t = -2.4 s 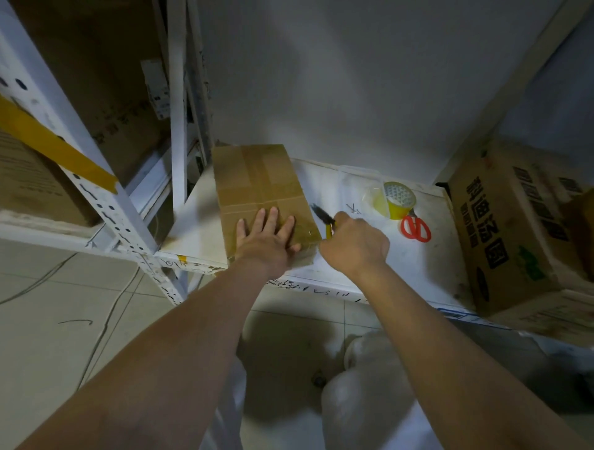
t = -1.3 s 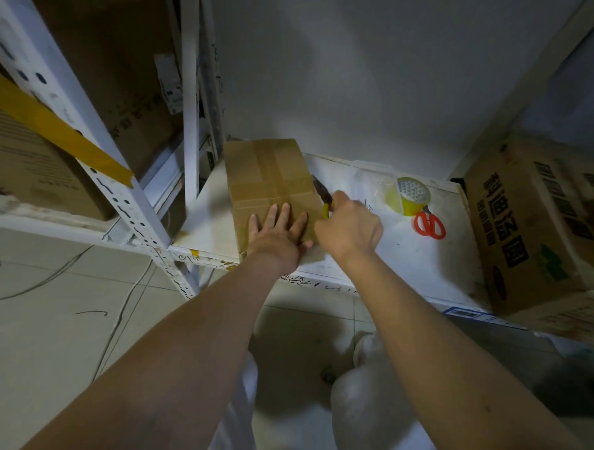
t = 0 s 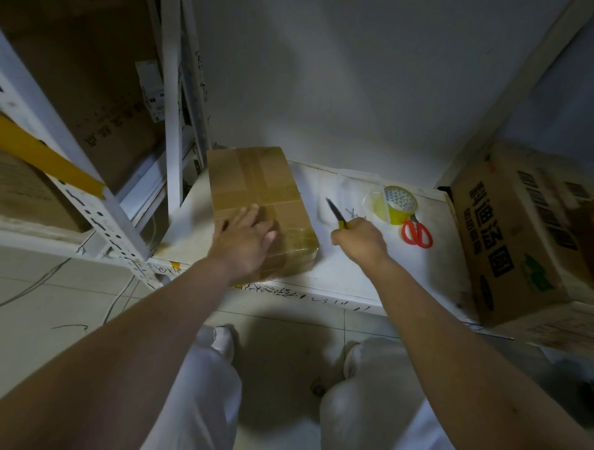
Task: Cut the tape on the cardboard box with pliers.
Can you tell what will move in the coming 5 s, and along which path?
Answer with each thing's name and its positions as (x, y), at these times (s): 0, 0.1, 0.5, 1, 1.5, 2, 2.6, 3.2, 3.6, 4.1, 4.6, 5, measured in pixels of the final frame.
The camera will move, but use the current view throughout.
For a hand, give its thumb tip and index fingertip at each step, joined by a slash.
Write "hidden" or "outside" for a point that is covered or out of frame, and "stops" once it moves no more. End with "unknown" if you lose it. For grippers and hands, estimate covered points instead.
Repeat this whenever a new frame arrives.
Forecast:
small taped cardboard box: (260, 209) (260, 210) (252, 216) (262, 216) (260, 216) (261, 216) (262, 215) (264, 214) (264, 212) (263, 213) (265, 219) (232, 231)
yellow-handled pliers: (342, 223) (330, 227) (319, 230) (315, 269) (311, 280) (308, 280) (288, 255) (355, 220) (378, 215) (363, 204) (331, 230) (288, 265)
left hand: (271, 229)/(273, 214) (235, 229)/(235, 209) (237, 264)/(243, 255) (274, 252)/(267, 236) (273, 258)/(264, 235) (276, 259)/(263, 236) (271, 263)/(263, 244) (296, 253)/(267, 240) (297, 254)/(275, 237) (295, 252)/(272, 234) (280, 259)/(248, 229) (272, 249)/(245, 226)
right hand: (334, 237)/(340, 235) (321, 242)/(327, 242) (315, 250)/(312, 236) (316, 282)/(317, 257) (311, 290)/(314, 266) (311, 288)/(311, 274) (288, 265)/(292, 247) (351, 231)/(351, 226) (377, 224)/(381, 223) (353, 215)/(359, 216) (324, 248)/(327, 249) (287, 286)/(280, 282)

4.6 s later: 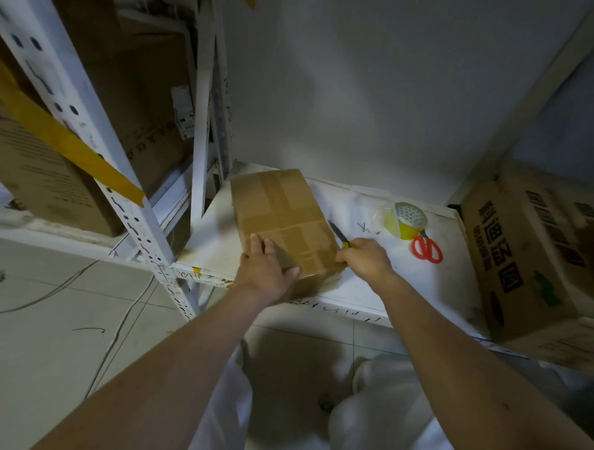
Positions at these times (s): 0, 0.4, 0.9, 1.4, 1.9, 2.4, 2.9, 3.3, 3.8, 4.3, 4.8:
small taped cardboard box: (282, 228) (252, 239) (255, 234) (253, 220) stops
yellow-handled pliers: (344, 241) (302, 272) (310, 212) (310, 247) (296, 239) (293, 245) (295, 237) (293, 239) (279, 202) (378, 226) (343, 199)
left hand: (296, 266)/(266, 238) (288, 257)/(264, 235) (267, 298)/(274, 239) (254, 267)/(270, 226) (245, 268)/(272, 223) (241, 268)/(270, 223) (246, 269)/(271, 223) (244, 270)/(271, 224) (246, 268)/(269, 226) stops
right hand: (337, 258)/(340, 259) (302, 292)/(294, 289) (300, 229)/(300, 220) (312, 259)/(315, 248) (303, 252)/(302, 244) (294, 255)/(300, 249) (294, 248)/(301, 242) (299, 251)/(301, 244) (277, 216)/(280, 208) (373, 238)/(378, 238) (332, 213)/(337, 202)

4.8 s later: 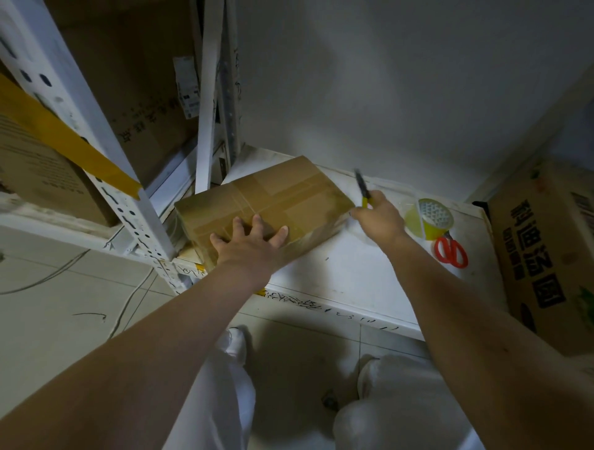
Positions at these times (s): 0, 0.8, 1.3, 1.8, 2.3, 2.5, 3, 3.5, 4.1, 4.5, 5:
yellow-handled pliers: (366, 196) (368, 249) (362, 275) (353, 267) (362, 258) (361, 254) (351, 266) (346, 261) (367, 246) (354, 267) (347, 262)
left hand: (260, 271)/(286, 221) (314, 258)/(308, 227) (302, 267)/(331, 231) (301, 271)/(332, 232) (299, 272)/(333, 233) (299, 271)/(333, 231) (304, 275)/(333, 233) (307, 278)/(333, 235) (296, 272)/(333, 233) (298, 274)/(333, 233) (306, 278)/(333, 235)
right hand: (352, 211)/(358, 199) (358, 269)/(350, 262) (355, 290)/(364, 279) (346, 286)/(348, 281) (347, 269)/(356, 269) (349, 266)/(358, 264) (343, 285)/(348, 279) (331, 288)/(328, 261) (351, 261)/(363, 262) (342, 287)/(352, 281) (321, 291)/(336, 264)

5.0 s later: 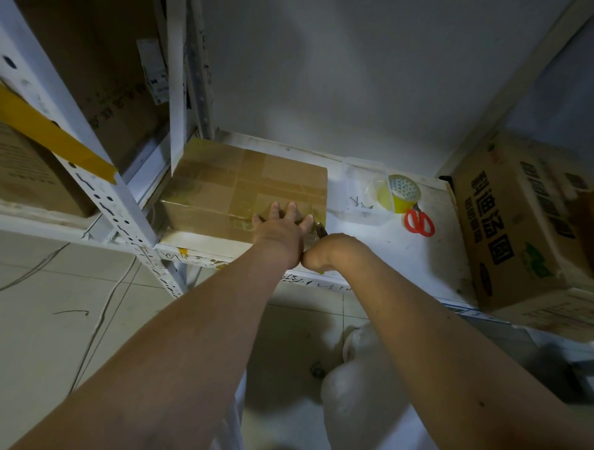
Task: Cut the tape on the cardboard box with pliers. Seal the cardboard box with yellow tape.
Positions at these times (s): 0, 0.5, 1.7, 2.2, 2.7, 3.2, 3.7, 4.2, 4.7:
small taped cardboard box: (247, 193) (248, 192) (252, 185) (252, 187) (256, 188) (256, 189) (250, 187) (261, 192) (264, 185)
yellow-handled pliers: (322, 233) (322, 237) (371, 200) (381, 206) (385, 247) (386, 246) (403, 265) stops
left hand: (287, 252)/(309, 211) (283, 249)/(310, 210) (308, 243)/(311, 210) (301, 239)/(311, 213) (298, 239)/(310, 211) (304, 239)/(310, 206) (255, 212)/(244, 196) (266, 213)/(256, 198) (304, 194)/(297, 188)
right hand: (300, 262)/(314, 238) (307, 258)/(324, 252) (363, 215)/(374, 214) (375, 217)/(390, 208) (373, 253)/(392, 245) (384, 241)/(398, 237) (330, 203)/(317, 192) (336, 219)/(317, 213) (421, 200)/(415, 188)

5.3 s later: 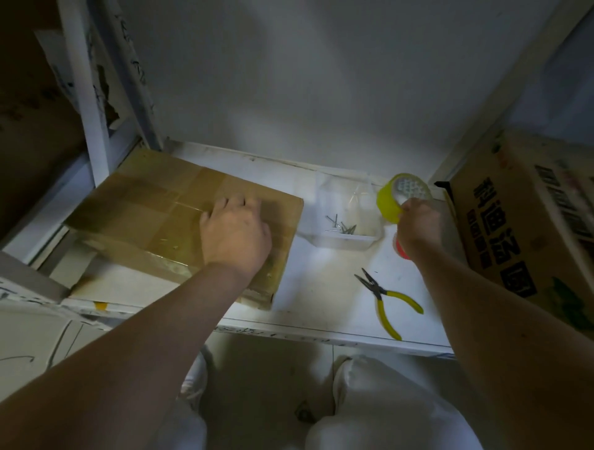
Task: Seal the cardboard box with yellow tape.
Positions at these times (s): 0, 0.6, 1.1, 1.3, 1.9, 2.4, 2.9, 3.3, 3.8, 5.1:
roll of yellow tape: (403, 197) (344, 204) (260, 273) (255, 293) (258, 314) (272, 313) (260, 346) (291, 322) (336, 286) (301, 344)
red-handled scissors: (400, 246) (400, 246) (400, 246) (400, 246) (400, 246) (400, 246) (400, 246) (400, 246) (411, 236) (346, 307)
left hand: (255, 217)/(249, 209) (334, 180)/(292, 167) (258, 281)/(251, 216) (256, 293)/(258, 228) (259, 304)/(270, 263) (286, 329)/(284, 309) (284, 348)/(277, 315) (311, 293)/(311, 269) (352, 263)/(351, 248) (324, 314)/(323, 288)
right hand: (408, 213)/(409, 207) (349, 248)/(350, 240) (317, 252)/(313, 224) (256, 267)/(256, 236) (269, 286)/(270, 261) (291, 252)/(292, 264) (286, 285)/(290, 293) (312, 253)/(311, 264) (419, 248)/(422, 243) (341, 314)/(360, 322)

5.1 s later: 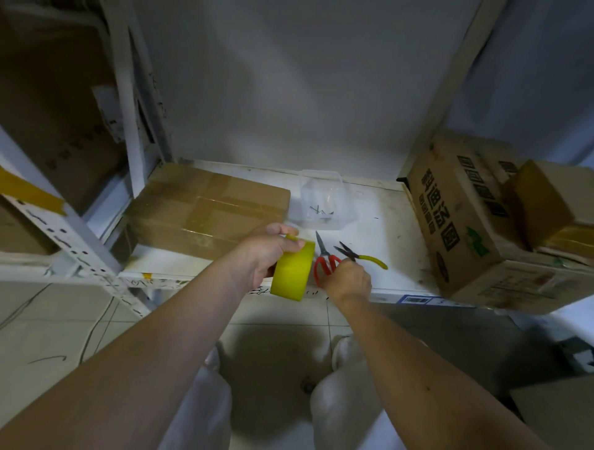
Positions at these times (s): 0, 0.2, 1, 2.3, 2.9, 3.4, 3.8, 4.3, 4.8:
roll of yellow tape: (292, 269) (278, 277) (262, 281) (242, 287) (245, 290) (244, 291) (245, 291) (246, 291) (249, 281)
red-handled scissors: (326, 261) (316, 260) (313, 272) stops
left hand: (305, 245)/(304, 233) (290, 252)/(290, 241) (273, 264)/(254, 227) (252, 253)/(247, 257) (254, 253)/(252, 254) (254, 258)/(253, 258) (257, 257)/(247, 260) (262, 254)/(249, 253) (267, 243)/(252, 247)
right hand: (322, 266)/(337, 273) (318, 262)/(329, 269) (268, 244)/(270, 246) (265, 221)/(266, 226) (269, 226)/(270, 230) (269, 228)/(263, 230) (256, 234)/(260, 231) stops

